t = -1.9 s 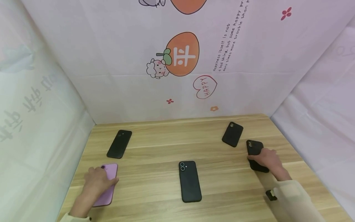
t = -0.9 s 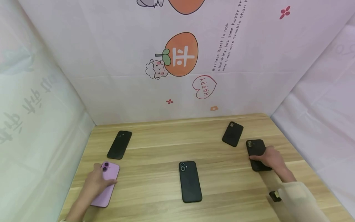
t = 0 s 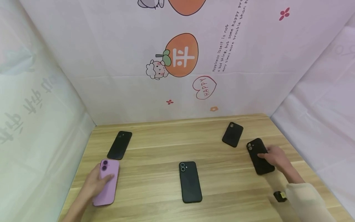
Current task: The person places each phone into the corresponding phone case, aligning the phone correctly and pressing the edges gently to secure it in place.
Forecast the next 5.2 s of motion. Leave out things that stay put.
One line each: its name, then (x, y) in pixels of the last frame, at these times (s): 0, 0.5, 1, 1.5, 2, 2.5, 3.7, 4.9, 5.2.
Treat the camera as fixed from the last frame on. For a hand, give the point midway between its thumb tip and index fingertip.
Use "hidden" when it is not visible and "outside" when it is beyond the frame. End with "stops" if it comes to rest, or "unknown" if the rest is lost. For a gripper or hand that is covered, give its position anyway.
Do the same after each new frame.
purple phone: (106, 183) (120, 178) (134, 176) (149, 172) (162, 170) (169, 170) (174, 174) stops
black phone case: (260, 156) (254, 150) (237, 149) (220, 148) (205, 153) (193, 158) (174, 164) (173, 168) (175, 169)
left hand: (112, 169) (126, 167) (140, 165) (155, 162) (168, 158) (174, 158) (177, 155) (179, 157) (182, 158)
right hand: (263, 156) (256, 148) (238, 147) (222, 147) (208, 151) (195, 157) (176, 163) (184, 154) (184, 146)

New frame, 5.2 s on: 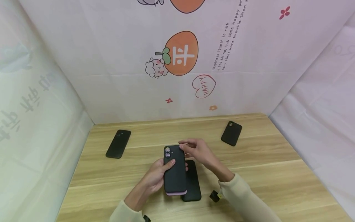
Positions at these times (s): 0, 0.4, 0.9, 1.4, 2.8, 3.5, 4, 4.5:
black phone case: (175, 168) (176, 169) (176, 171) (176, 174) (177, 176) (178, 176) (175, 170) (173, 167)
left hand: (182, 157) (183, 158) (183, 159) (183, 162) (185, 165) (182, 167) (178, 162) (175, 159)
right hand: (183, 145) (183, 147) (184, 149) (184, 152) (186, 156) (188, 156) (186, 159) (185, 166)

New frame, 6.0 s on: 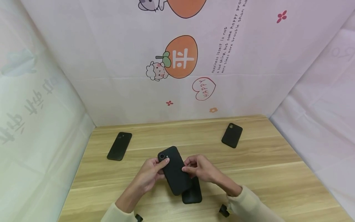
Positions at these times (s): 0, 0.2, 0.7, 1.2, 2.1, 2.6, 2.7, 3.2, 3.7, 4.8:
black phone case: (175, 170) (175, 173) (180, 175) (175, 162) (175, 160) (175, 160) (175, 160) (171, 155) stops
left hand: (174, 161) (174, 162) (177, 166) (167, 155) (166, 154) (167, 154) (166, 154) (163, 151) stops
right hand: (186, 170) (188, 172) (190, 172) (190, 156) (193, 153) (193, 154) (192, 154) (190, 157) (186, 161) (189, 163)

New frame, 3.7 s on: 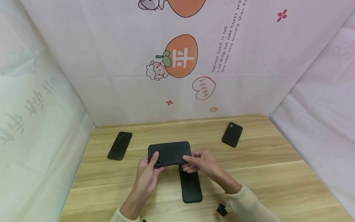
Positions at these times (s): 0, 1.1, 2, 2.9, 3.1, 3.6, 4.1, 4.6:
black phone case: (170, 154) (170, 155) (171, 167) (168, 170) (167, 170) (163, 180) (162, 183) (162, 183)
left hand: (162, 150) (161, 150) (169, 156) (167, 161) (165, 165) (161, 176) (160, 179) (158, 178)
right hand: (187, 160) (189, 163) (183, 163) (177, 169) (175, 170) (172, 182) stops

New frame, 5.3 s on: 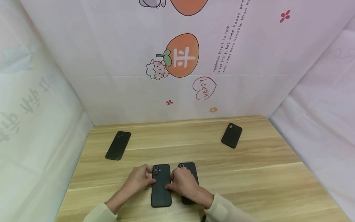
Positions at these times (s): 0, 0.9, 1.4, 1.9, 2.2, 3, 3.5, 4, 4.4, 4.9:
black phone: (118, 146) (118, 146) (119, 145) (119, 145) (119, 145) (120, 146) (120, 147) (119, 147) (119, 147) (133, 151)
black phone case: (231, 136) (231, 136) (232, 135) (231, 135) (232, 135) (232, 138) (231, 138) (226, 139) (221, 139) (212, 141)
left hand: (157, 178) (135, 152) (119, 142) (123, 143) (124, 146) (122, 144) (123, 144) (120, 142) (123, 142) (136, 142)
right hand: (172, 186) (206, 143) (231, 138) (236, 135) (235, 135) (235, 139) (235, 139) (230, 139) (223, 138) (214, 140)

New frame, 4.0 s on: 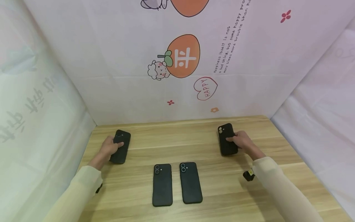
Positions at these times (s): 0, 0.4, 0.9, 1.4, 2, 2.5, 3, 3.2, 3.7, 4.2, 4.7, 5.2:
black phone: (120, 147) (121, 147) (135, 150) (153, 157) (165, 162) (165, 163) (170, 167) (170, 166) (170, 165) hidden hidden hidden
black phone case: (227, 139) (222, 139) (213, 140) (200, 146) (185, 152) (177, 157) (171, 159) (171, 160) (169, 159) (173, 163) stops
left hand: (122, 142) (124, 142) (137, 142) (157, 148) (169, 153) (171, 150) (174, 151) (174, 152) (173, 152) (178, 155) stops
right hand: (231, 139) (224, 138) (215, 140) (203, 146) (187, 152) (178, 155) (172, 158) (172, 158) (180, 154) (181, 143) stops

